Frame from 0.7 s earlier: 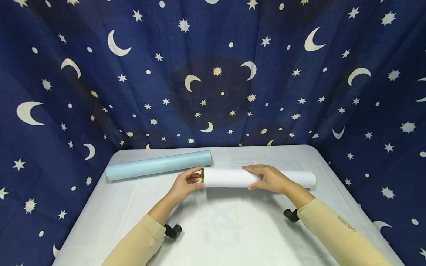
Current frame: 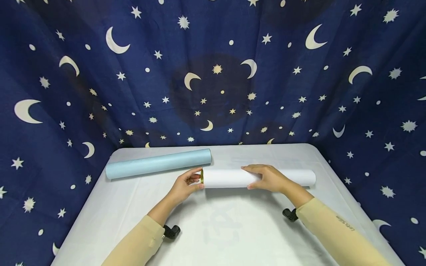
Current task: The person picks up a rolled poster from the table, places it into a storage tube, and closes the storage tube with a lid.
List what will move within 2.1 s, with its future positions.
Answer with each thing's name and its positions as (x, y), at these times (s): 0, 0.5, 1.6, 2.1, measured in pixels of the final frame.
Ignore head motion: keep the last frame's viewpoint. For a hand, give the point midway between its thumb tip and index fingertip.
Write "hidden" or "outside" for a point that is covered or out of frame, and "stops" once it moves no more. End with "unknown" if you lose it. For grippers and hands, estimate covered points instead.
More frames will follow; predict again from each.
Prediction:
white storage tube: (258, 177) (258, 177) (269, 167) (268, 163)
gold tube lid: (202, 177) (202, 176) (214, 167) (215, 161)
left hand: (210, 177) (209, 177) (191, 176) (178, 177)

